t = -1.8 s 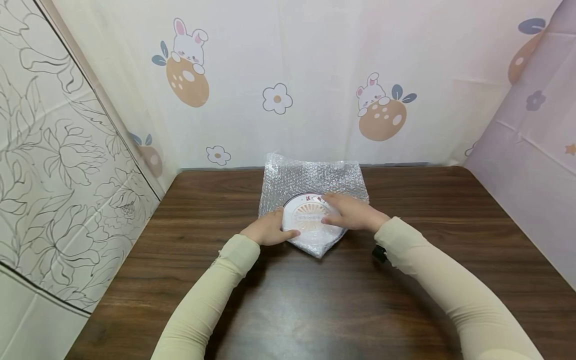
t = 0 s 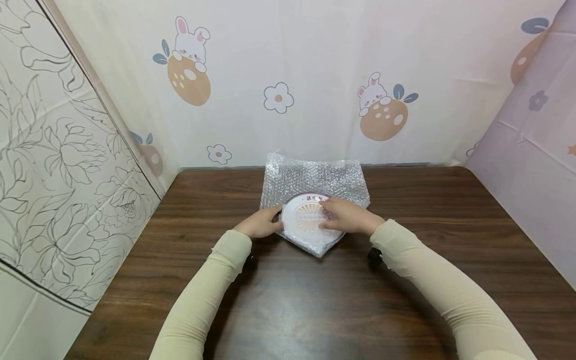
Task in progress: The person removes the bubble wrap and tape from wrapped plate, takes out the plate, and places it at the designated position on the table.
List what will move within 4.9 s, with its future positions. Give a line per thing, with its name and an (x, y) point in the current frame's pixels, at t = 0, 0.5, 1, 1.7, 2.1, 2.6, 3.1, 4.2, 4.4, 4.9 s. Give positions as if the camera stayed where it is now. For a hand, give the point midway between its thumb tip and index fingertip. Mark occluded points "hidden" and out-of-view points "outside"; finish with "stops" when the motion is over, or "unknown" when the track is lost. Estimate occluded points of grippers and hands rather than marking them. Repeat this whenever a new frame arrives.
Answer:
clear bubble wrap sheet: (314, 202) (315, 202) (315, 202) (315, 202) (316, 203) (318, 205) (319, 207) (321, 213) stops
right hand: (328, 215) (332, 205) (339, 198) (362, 205) (374, 212) (378, 230) (373, 239) (375, 252) (376, 252) (373, 231)

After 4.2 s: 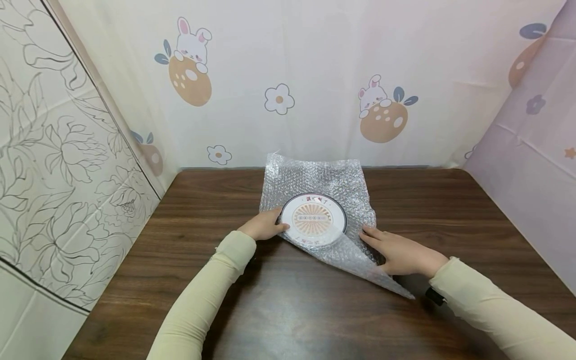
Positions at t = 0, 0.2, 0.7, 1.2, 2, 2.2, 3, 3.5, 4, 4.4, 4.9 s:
right hand: (374, 253) (376, 253) (373, 232) (367, 198) (359, 211) (358, 215) stops

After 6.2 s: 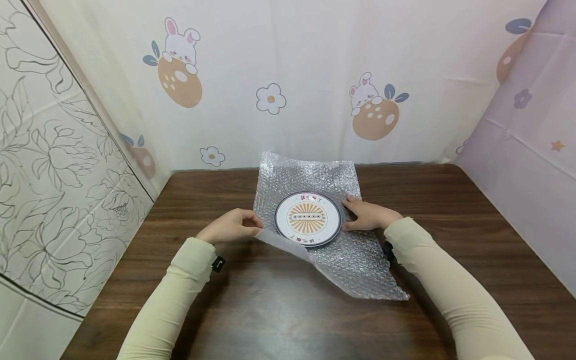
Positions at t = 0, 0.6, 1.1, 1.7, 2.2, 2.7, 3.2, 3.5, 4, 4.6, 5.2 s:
left hand: (269, 232) (278, 240) (280, 246) (281, 247) (281, 229) (283, 219) (286, 228) (286, 228) unknown

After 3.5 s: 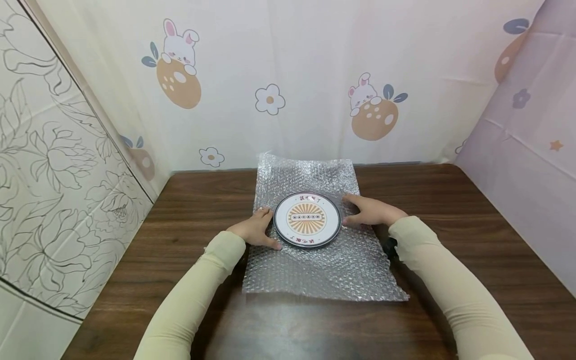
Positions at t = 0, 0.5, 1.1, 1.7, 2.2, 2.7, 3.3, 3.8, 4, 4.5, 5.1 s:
white plate with orange sunburst: (306, 219) (306, 219) (306, 219) (307, 218) (307, 218) (307, 218) (311, 212) (324, 203) (333, 201) (357, 193) (384, 195)
right hand: (352, 207) (349, 184) (348, 198) (346, 212) (345, 213) (344, 211) (348, 204) (363, 195) (372, 193) (397, 188) (424, 190)

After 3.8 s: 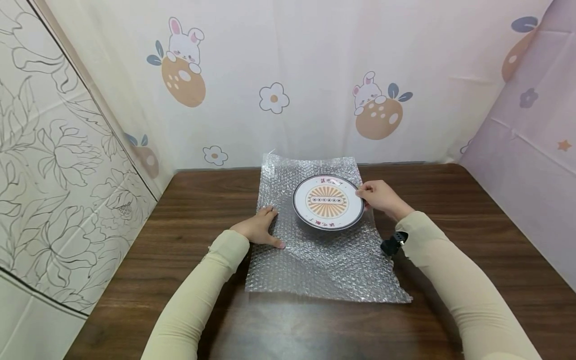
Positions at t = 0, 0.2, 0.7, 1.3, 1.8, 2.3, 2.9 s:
white plate with orange sunburst: (328, 202) (337, 200) (361, 193) (388, 195) (405, 199) (415, 205) (417, 210)
right hand: (367, 195) (376, 192) (401, 188) (429, 190) (446, 194) (459, 201) (462, 205)

